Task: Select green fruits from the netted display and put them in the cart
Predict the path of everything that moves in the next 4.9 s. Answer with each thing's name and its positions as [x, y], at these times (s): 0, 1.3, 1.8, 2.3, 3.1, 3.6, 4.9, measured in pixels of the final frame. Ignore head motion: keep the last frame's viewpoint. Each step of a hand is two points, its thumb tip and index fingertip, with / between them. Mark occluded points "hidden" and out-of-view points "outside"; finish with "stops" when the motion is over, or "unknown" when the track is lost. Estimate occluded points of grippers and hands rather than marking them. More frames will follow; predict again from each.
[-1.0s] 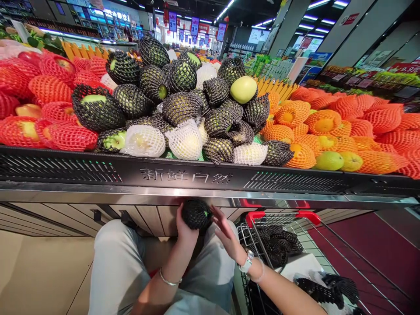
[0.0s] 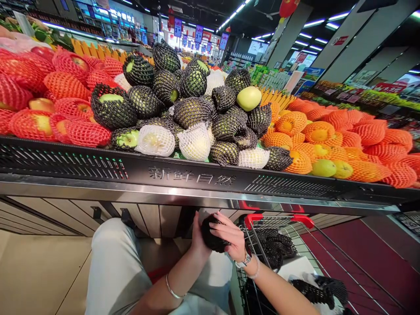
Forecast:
green fruit in black foam net: [214, 233] [207, 235] [285, 137] [265, 136] stops
black foam net sleeve: [269, 245] [269, 245] [269, 245] [269, 245] [269, 245] hidden [210, 220]
left hand: [203, 210]/[215, 215] [205, 212]/[209, 217] [193, 202]/[204, 195] [195, 205]/[201, 197] [180, 207]/[179, 197] [177, 204]/[176, 198] [198, 224]/[190, 224]
right hand: [224, 244]/[208, 231] [203, 260]/[194, 231] [268, 145]/[288, 119] [249, 140]/[260, 125] unknown

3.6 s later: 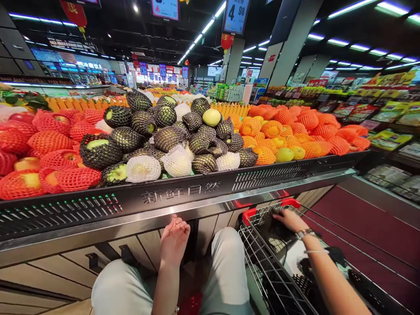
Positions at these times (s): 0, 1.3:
left hand: [176, 222]/[173, 217] [198, 234]/[191, 236]

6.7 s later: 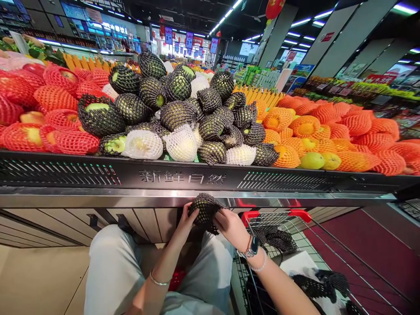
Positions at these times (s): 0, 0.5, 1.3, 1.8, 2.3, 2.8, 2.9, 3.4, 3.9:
pale green fruit: [205, 211] [206, 210] [211, 208] [198, 213] [208, 219] [200, 216] [197, 215] [209, 212] [198, 223]
black foam net sleeve: [206, 213] [207, 211] [212, 210] [198, 213] [210, 221] [200, 217] [197, 216] [210, 213] [197, 223]
left hand: [200, 208]/[196, 205] [196, 208]/[195, 204] [193, 227]/[182, 202] unknown

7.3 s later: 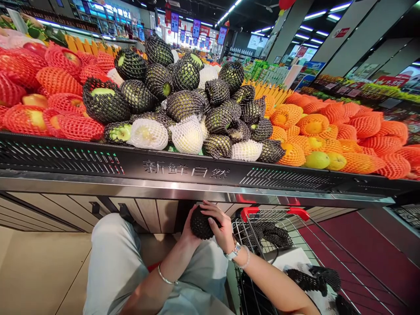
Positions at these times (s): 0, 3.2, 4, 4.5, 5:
pale green fruit: [203, 222] hidden [214, 213] [205, 218] [210, 218]
black foam net sleeve: [203, 222] hidden [214, 213] [205, 218] [210, 218]
right hand: [210, 216]/[200, 212] [226, 215]/[216, 195] [223, 202]/[213, 197] [221, 212]/[210, 198] [223, 205]/[210, 199]

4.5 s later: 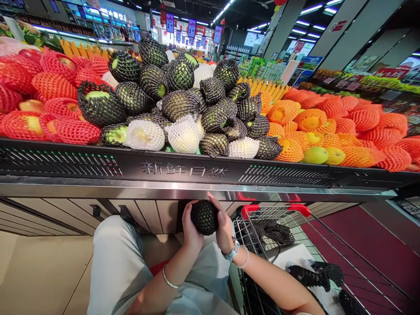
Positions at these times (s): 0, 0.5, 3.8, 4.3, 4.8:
pale green fruit: [204, 217] [209, 217] [205, 218] [206, 223] [205, 226]
black foam net sleeve: [204, 217] [209, 217] [205, 218] [206, 223] [205, 226]
right hand: [220, 211]/[209, 197] [222, 203]/[209, 198] [216, 207]/[208, 202] [205, 251]/[202, 213] [211, 230]/[202, 218]

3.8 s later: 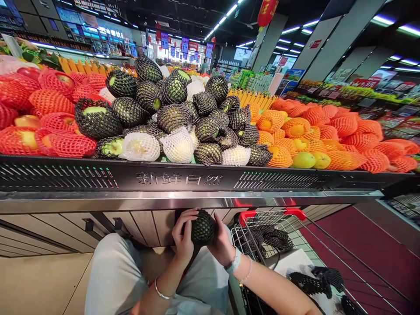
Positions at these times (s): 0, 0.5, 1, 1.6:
pale green fruit: [202, 227] [202, 233] [202, 236] [201, 243]
black foam net sleeve: [202, 227] [202, 233] [202, 236] [201, 243]
right hand: [212, 216]/[204, 211] [202, 263]/[198, 222] [208, 240]/[199, 228] [211, 260]/[194, 244]

